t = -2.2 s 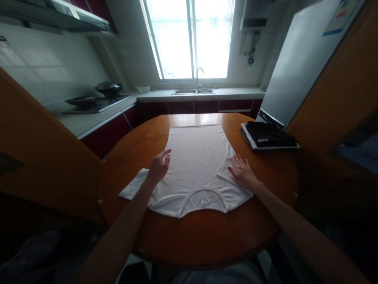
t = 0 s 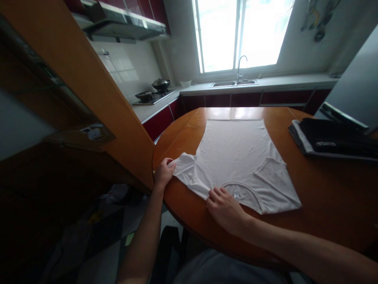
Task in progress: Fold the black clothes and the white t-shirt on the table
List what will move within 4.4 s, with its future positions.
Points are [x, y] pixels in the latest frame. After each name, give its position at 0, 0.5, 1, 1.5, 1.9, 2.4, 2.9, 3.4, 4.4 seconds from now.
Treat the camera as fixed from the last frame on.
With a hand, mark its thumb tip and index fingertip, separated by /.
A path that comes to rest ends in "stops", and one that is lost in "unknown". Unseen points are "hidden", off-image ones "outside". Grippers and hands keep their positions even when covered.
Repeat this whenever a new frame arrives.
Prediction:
left hand: [175, 163]/[173, 161] [175, 163]/[173, 161] [175, 163]/[173, 161] [175, 162]/[173, 160] [175, 162]/[173, 160] [187, 149]/[185, 145] [196, 149]/[198, 149] [199, 155]/[197, 153] [207, 151]/[208, 149]
right hand: [209, 206]/[210, 206] [194, 233]/[192, 204] [206, 220]/[204, 208] [255, 210]/[251, 190] [266, 231]/[263, 208] [223, 184]/[219, 177] [214, 160]/[209, 164] [211, 167]/[209, 169] [217, 176]/[217, 182]

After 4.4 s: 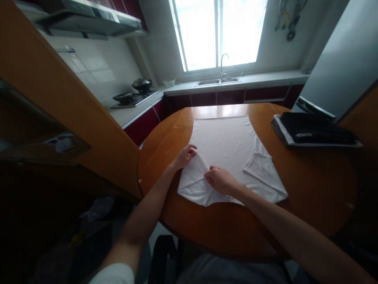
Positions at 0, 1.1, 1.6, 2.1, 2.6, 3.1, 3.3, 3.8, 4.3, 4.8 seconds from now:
left hand: [196, 153]/[197, 151] [197, 154]/[196, 155] [196, 152]/[195, 153] [195, 152]/[195, 152] [198, 156]/[201, 154] [200, 170]/[201, 160] [200, 172]/[201, 161] [201, 160]/[201, 152] [208, 164]/[204, 154] [208, 165]/[202, 154]
right hand: [208, 178]/[208, 184] [231, 153]/[226, 152] [212, 174]/[208, 171] [210, 168]/[208, 170] [212, 168]/[211, 171] [216, 161]/[215, 166] [221, 155]/[219, 159] [265, 150]/[256, 144] [244, 164]/[251, 153] [244, 164]/[251, 153]

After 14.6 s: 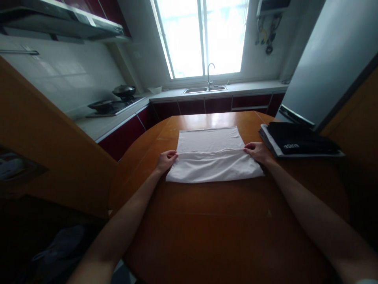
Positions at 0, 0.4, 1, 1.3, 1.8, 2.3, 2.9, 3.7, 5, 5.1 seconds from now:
white t-shirt: [211, 156] [211, 156] [212, 157] [212, 161] [213, 188] [213, 186] [214, 182] [212, 185] [213, 187] [214, 188]
left hand: [178, 154]/[176, 153] [193, 167]/[196, 158] [168, 186]/[176, 183] [165, 188]/[173, 189] [161, 194]/[163, 191] [171, 184]/[168, 185] [167, 178]/[168, 179] [181, 211]/[185, 192] [169, 227]/[173, 224] [165, 229]/[169, 228]
right hand: [244, 149]/[244, 149] [233, 158]/[228, 152] [259, 180]/[253, 178] [264, 181]/[260, 185] [266, 189]/[264, 190] [256, 179]/[257, 182] [254, 170]/[253, 172] [239, 200]/[236, 183] [266, 219]/[263, 218] [268, 225]/[267, 229]

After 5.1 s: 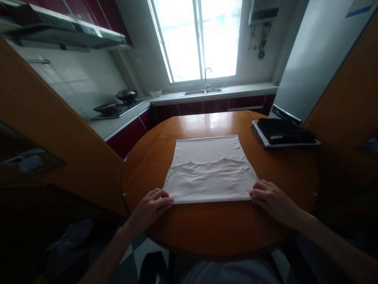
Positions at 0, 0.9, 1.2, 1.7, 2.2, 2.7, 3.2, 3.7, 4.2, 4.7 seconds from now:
white t-shirt: [210, 170] [210, 171] [210, 171] [211, 183] [210, 165] [209, 161] stops
left hand: [171, 203]/[174, 203] [156, 203]/[165, 202] [156, 201]/[164, 202] [146, 203]/[149, 202] [164, 153]/[165, 152] [174, 148]/[175, 149] [175, 149]/[175, 150] [211, 159]/[210, 151] [195, 155]/[192, 148] [177, 151]/[176, 150]
right hand: [253, 196]/[253, 200] [267, 199]/[257, 198] [266, 198]/[262, 201] [284, 199]/[279, 196] [252, 142]/[249, 141] [241, 141]/[240, 142] [239, 142]/[239, 142] [211, 158]/[211, 151] [235, 146]/[238, 141] [234, 146]/[233, 144]

